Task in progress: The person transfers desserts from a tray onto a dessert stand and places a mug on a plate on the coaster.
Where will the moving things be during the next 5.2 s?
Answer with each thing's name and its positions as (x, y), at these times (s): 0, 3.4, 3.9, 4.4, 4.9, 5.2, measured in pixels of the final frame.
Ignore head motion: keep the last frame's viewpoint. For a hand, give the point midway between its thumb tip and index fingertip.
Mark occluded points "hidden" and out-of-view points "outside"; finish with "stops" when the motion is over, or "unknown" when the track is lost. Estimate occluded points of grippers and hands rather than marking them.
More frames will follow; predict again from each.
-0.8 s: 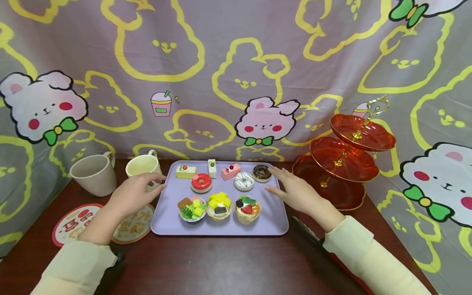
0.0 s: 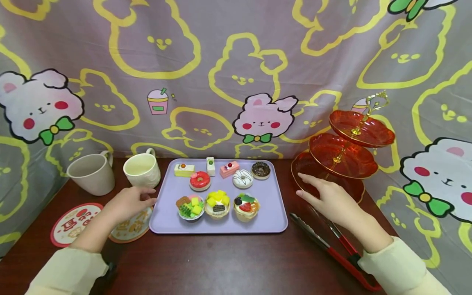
metal tongs with red handles: (336, 246) (330, 240) (331, 239) (324, 227) (317, 213) (311, 208)
right hand: (299, 184) (343, 260) (344, 259) (335, 243) (328, 225) (324, 219)

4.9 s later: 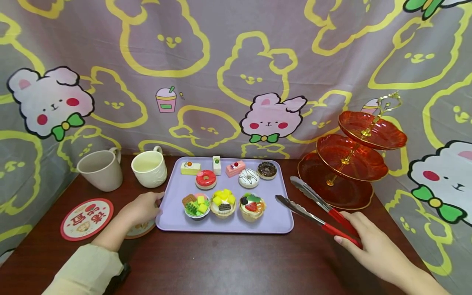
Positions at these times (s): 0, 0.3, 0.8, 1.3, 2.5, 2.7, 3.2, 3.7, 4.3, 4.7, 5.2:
metal tongs with red handles: (324, 216) (318, 210) (312, 216) (308, 219) (290, 222) (288, 220) (288, 221) (289, 222) (295, 210) (306, 202) (320, 199)
strawberry and berry tart: (252, 207) (252, 207) (252, 207) (252, 207) (252, 207) (252, 207) (252, 204) (252, 204) (260, 191) (271, 179) (288, 172)
right hand: (335, 228) (332, 222) (326, 225) (321, 227) (301, 227) (300, 226) (300, 226) (300, 227) (307, 218) (318, 211) (334, 209)

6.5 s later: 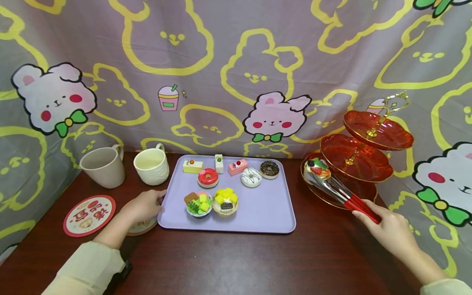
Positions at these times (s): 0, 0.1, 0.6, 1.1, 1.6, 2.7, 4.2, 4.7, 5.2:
right hand: (360, 210) (360, 210) (359, 207) (356, 204) (353, 201) (355, 202) (361, 205) (362, 206) (366, 209)

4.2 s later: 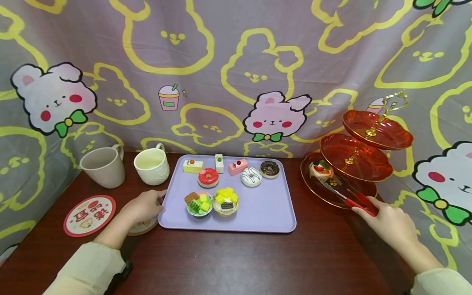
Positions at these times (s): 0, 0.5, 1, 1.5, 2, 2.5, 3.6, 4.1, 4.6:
metal tongs with red handles: (351, 198) (351, 199) (353, 202) (360, 206) (353, 203) (326, 204) (286, 212) (277, 214) (269, 214)
right hand: (362, 205) (362, 206) (367, 208) (374, 214) (367, 214) (338, 210) (300, 218) (291, 220) (282, 219)

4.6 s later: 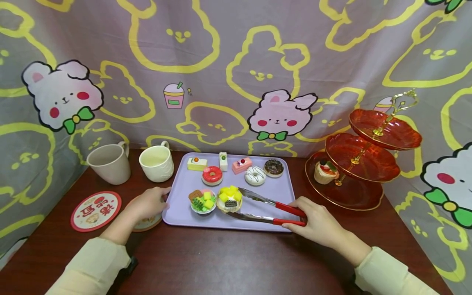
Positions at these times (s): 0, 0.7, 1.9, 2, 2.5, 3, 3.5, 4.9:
metal tongs with red handles: (272, 213) (266, 211) (265, 211) (266, 211) (267, 209) (263, 206) (263, 206) (301, 192)
yellow mango tart: (229, 199) (229, 199) (230, 198) (231, 198) (231, 195) (231, 194) (231, 193) (269, 171)
right hand: (286, 218) (280, 216) (278, 217) (279, 217) (279, 215) (275, 212) (275, 213) (316, 200)

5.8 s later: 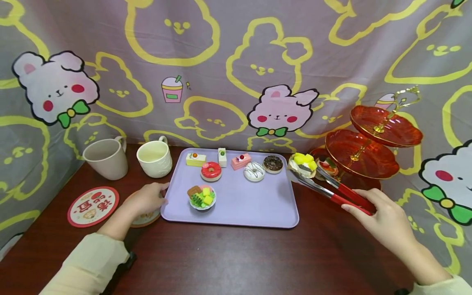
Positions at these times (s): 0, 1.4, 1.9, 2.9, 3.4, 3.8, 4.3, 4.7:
metal tongs with red handles: (333, 191) (363, 208) (368, 209) (385, 210) (387, 207) (387, 205) (384, 199) (380, 196)
yellow mango tart: (303, 166) (334, 179) (341, 179) (358, 182) stops
right hand: (349, 201) (379, 220) (387, 222) (403, 222) (407, 218) (405, 216) (401, 210) (397, 206)

